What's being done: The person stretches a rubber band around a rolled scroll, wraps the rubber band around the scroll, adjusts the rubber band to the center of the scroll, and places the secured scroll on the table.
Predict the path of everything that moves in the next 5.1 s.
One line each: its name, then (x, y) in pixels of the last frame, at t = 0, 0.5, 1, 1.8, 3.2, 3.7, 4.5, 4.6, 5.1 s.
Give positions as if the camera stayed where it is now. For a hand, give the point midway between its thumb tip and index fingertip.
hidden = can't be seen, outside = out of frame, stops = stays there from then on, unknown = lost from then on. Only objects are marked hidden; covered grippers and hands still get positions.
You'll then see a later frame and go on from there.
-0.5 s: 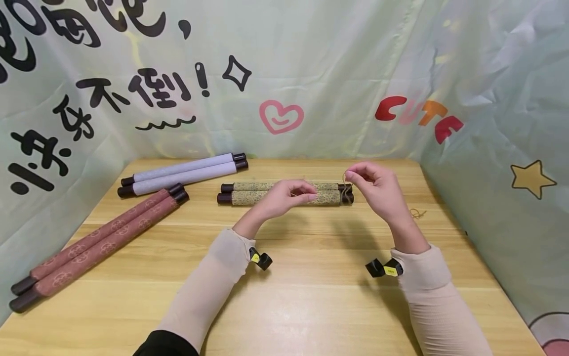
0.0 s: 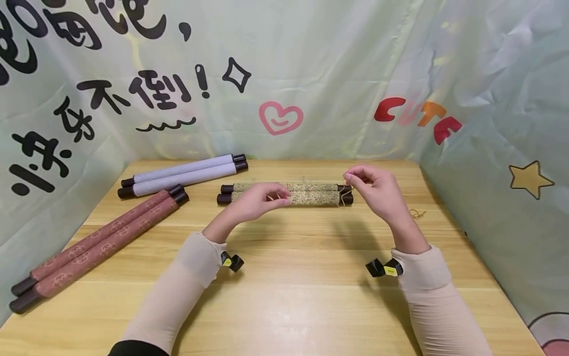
dark red patterned scroll: (105, 245) (105, 245) (105, 245) (105, 245) (107, 245) (116, 240) (153, 222) (159, 221) (187, 212)
tan rubber band: (344, 192) (342, 187) (342, 187) (345, 189) (345, 189) (343, 191) (341, 193) (339, 193) (333, 198)
left hand: (295, 200) (261, 201) (223, 201) (179, 202) (163, 211) (173, 209) (204, 205) (209, 205) (233, 200)
right hand: (350, 176) (351, 178) (354, 179) (356, 178) (355, 179) (353, 180) (346, 183) (345, 183) (338, 189)

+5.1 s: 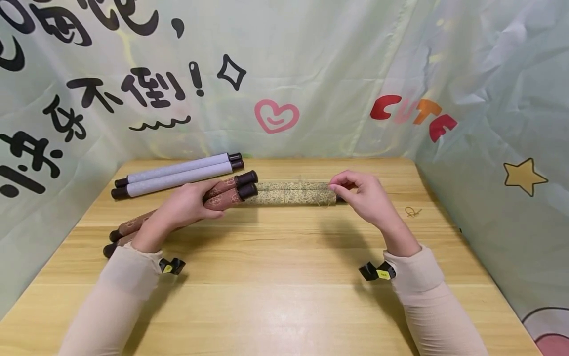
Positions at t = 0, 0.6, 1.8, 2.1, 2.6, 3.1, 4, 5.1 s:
dark red patterned scroll: (182, 213) (217, 207) (234, 215) (235, 216) (234, 215) (234, 218) (234, 216) (241, 213)
tan rubber band: (330, 197) (322, 202) (307, 212) (311, 208) (308, 209) (303, 211) (308, 209) (317, 202)
left hand: (229, 199) (259, 196) (278, 210) stops
right hand: (334, 187) (329, 191) (311, 200) (314, 198) (313, 204) (312, 199) (320, 194) (321, 189)

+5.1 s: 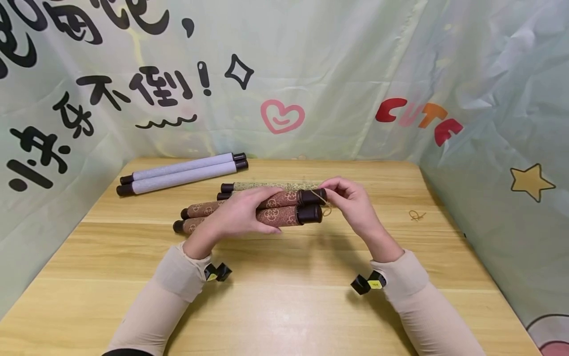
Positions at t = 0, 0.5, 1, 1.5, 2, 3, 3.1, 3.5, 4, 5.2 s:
tan rubber band: (323, 203) (328, 199) (317, 209) (315, 207) (317, 216) (322, 214) (321, 214) (323, 203) (324, 205) (325, 223)
left hand: (287, 211) (281, 201) (287, 209) (286, 207) (284, 207) (289, 212) (288, 211) (290, 204) (292, 212) (296, 234)
right hand: (327, 190) (335, 194) (326, 193) (327, 195) (328, 206) (324, 195) (324, 194) (333, 184) stops

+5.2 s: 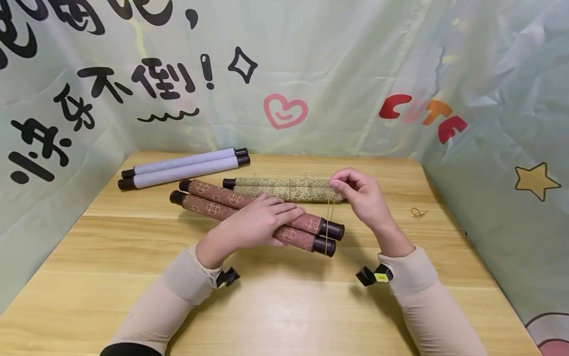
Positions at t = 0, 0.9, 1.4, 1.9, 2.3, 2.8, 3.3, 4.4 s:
dark red patterned scroll: (254, 216) (244, 210) (244, 206) (250, 204) (250, 200) (247, 195) stops
tan rubber band: (329, 220) (327, 211) (329, 203) (333, 196) (328, 185) (322, 176) (315, 174) (306, 169)
left hand: (300, 230) (298, 209) (298, 204) (298, 202) (294, 194) (290, 187) (286, 184) (283, 183)
right hand: (337, 183) (334, 186) (338, 183) (343, 179) (344, 178) (341, 180) (326, 182) (321, 186)

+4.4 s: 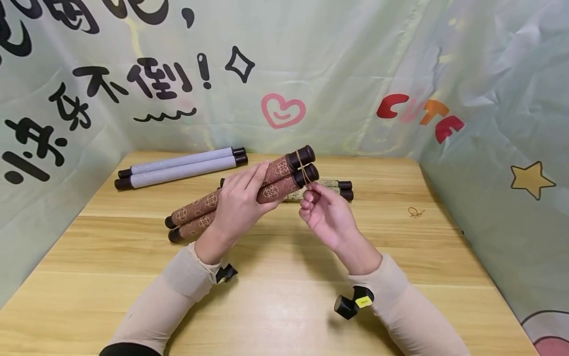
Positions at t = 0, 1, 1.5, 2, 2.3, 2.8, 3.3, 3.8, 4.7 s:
dark red patterned scroll: (241, 196) (239, 202) (241, 210) (243, 215) (245, 218) (248, 225) (240, 213) stops
tan rubber band: (303, 169) (305, 173) (310, 182) (310, 183) (306, 186) (299, 186) (293, 186) (288, 178) (291, 185)
left hand: (280, 183) (282, 188) (288, 196) (290, 200) (292, 204) (298, 209) (285, 193) (279, 183) (282, 195)
right hand: (319, 186) (325, 177) (319, 182) (315, 189) (315, 189) (306, 195) (299, 198) (296, 197) (303, 189)

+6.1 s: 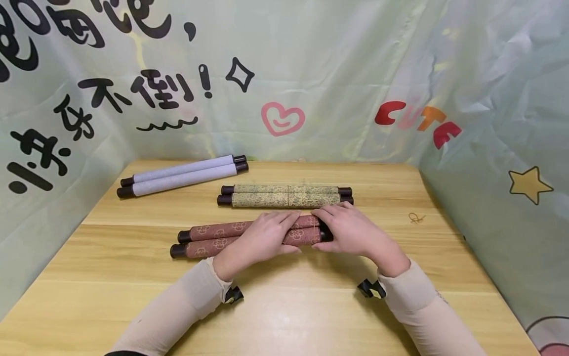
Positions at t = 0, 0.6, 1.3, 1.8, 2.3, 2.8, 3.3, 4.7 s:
dark red patterned scroll: (253, 236) (261, 231) (270, 226) (270, 225) (271, 215) stops
tan rubber band: (314, 228) (321, 223) (329, 220) (331, 220) (335, 211) (337, 213) stops
left hand: (305, 231) (286, 228) (255, 230) (248, 230) (244, 219) (247, 219) stops

